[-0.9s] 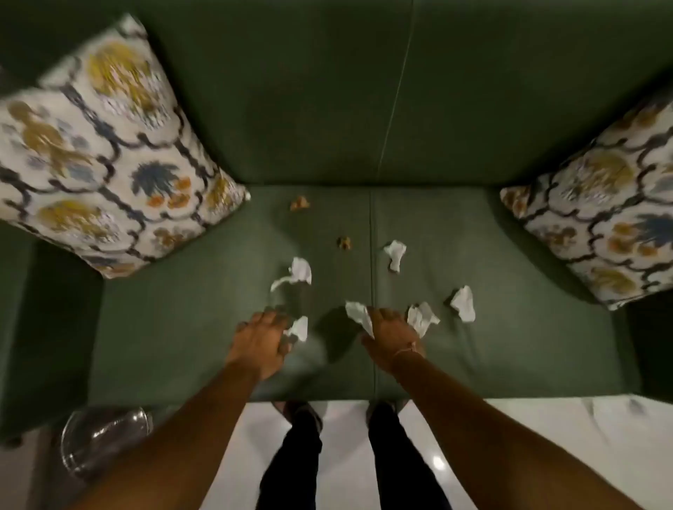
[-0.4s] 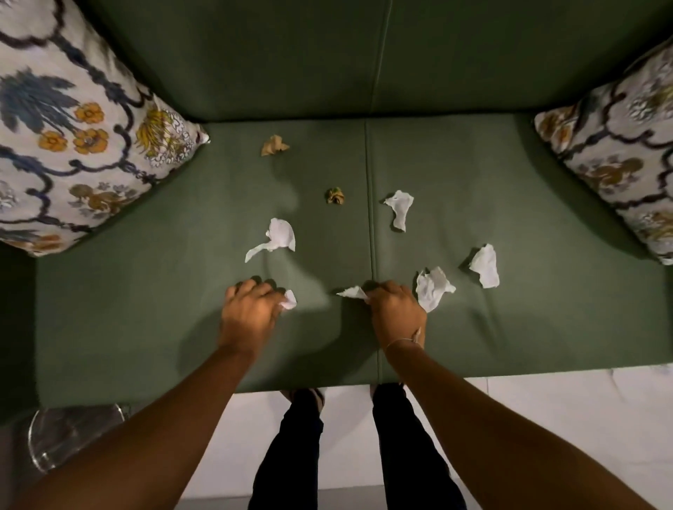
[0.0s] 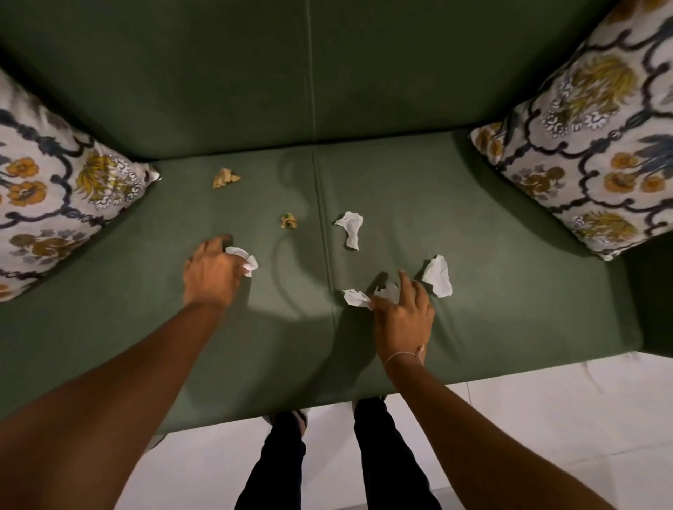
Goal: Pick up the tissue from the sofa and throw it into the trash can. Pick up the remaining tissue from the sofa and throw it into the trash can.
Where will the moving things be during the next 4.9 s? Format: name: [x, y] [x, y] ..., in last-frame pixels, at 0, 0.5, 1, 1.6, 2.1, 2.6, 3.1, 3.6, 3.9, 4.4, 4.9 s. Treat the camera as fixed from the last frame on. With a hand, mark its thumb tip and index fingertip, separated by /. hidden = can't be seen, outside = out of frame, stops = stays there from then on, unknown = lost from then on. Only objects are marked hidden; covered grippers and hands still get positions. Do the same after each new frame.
small white tissue: [243, 260] [240, 275] [54, 456] outside hidden hidden hidden hidden hidden hidden hidden
crumpled white tissue: [356, 299] [362, 307] [143, 395] [32, 496] hidden hidden hidden hidden hidden hidden hidden
crumpled white tissue: [350, 227] [350, 227] [350, 227] [350, 227] [350, 227] [350, 227] [354, 226] [323, 235] [230, 189] [223, 203] [66, 424]
crumpled white tissue: [437, 276] [437, 276] [437, 276] [437, 276] [437, 276] [437, 276] [434, 273] [410, 268] [289, 226] [281, 252] [158, 398]
tan crumpled scrap: [225, 178] [225, 178] [225, 178] [225, 178] [225, 178] [225, 178] [225, 178] [225, 178] [226, 176] [164, 294] [94, 428]
left hand: [240, 273]/[242, 265] [242, 279]/[241, 268] [34, 449]/[38, 443] outside outside [98, 421]/[113, 394] [353, 240]/[359, 223] [323, 237]/[323, 238] [229, 188]/[227, 183] [217, 203]/[218, 198] [58, 423]/[67, 423]
right hand: [376, 312]/[374, 305] [369, 307]/[369, 301] [141, 401]/[149, 388] [22, 499]/[39, 474] outside/[24, 490] [203, 389]/[201, 350] [430, 287]/[442, 257] [418, 265]/[416, 259] [297, 230]/[294, 221] [285, 249]/[276, 247] [134, 399]/[153, 394]

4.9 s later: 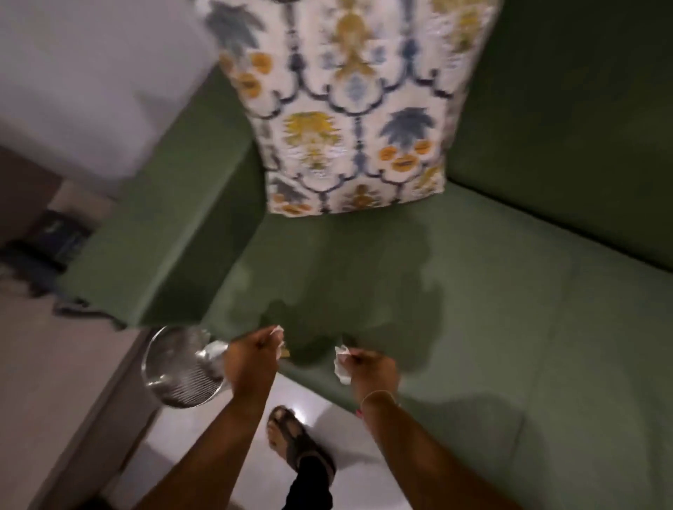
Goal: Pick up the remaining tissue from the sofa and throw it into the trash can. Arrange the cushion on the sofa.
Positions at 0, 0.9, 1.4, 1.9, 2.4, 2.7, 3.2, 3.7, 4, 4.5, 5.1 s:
crumpled white tissue: [278, 336] [169, 363] hidden hidden hidden hidden hidden hidden hidden hidden hidden
crumpled white tissue: [343, 364] [188, 371] hidden hidden hidden hidden hidden hidden hidden hidden hidden
floral patterned cushion: [352, 100] [352, 100] [352, 100] [345, 125] [461, 143] [443, 139] [458, 163] stops
left hand: [279, 332]/[282, 337] [157, 374]/[162, 382] [227, 305]/[225, 287] [303, 164]/[293, 140] [398, 162]/[398, 139] [407, 190]/[387, 174] outside outside outside outside outside
right hand: [333, 354]/[339, 357] [190, 363]/[200, 360] [282, 273]/[289, 260] [427, 153]/[436, 120] [524, 204]/[544, 174] [528, 219]/[564, 192] outside outside outside outside outside

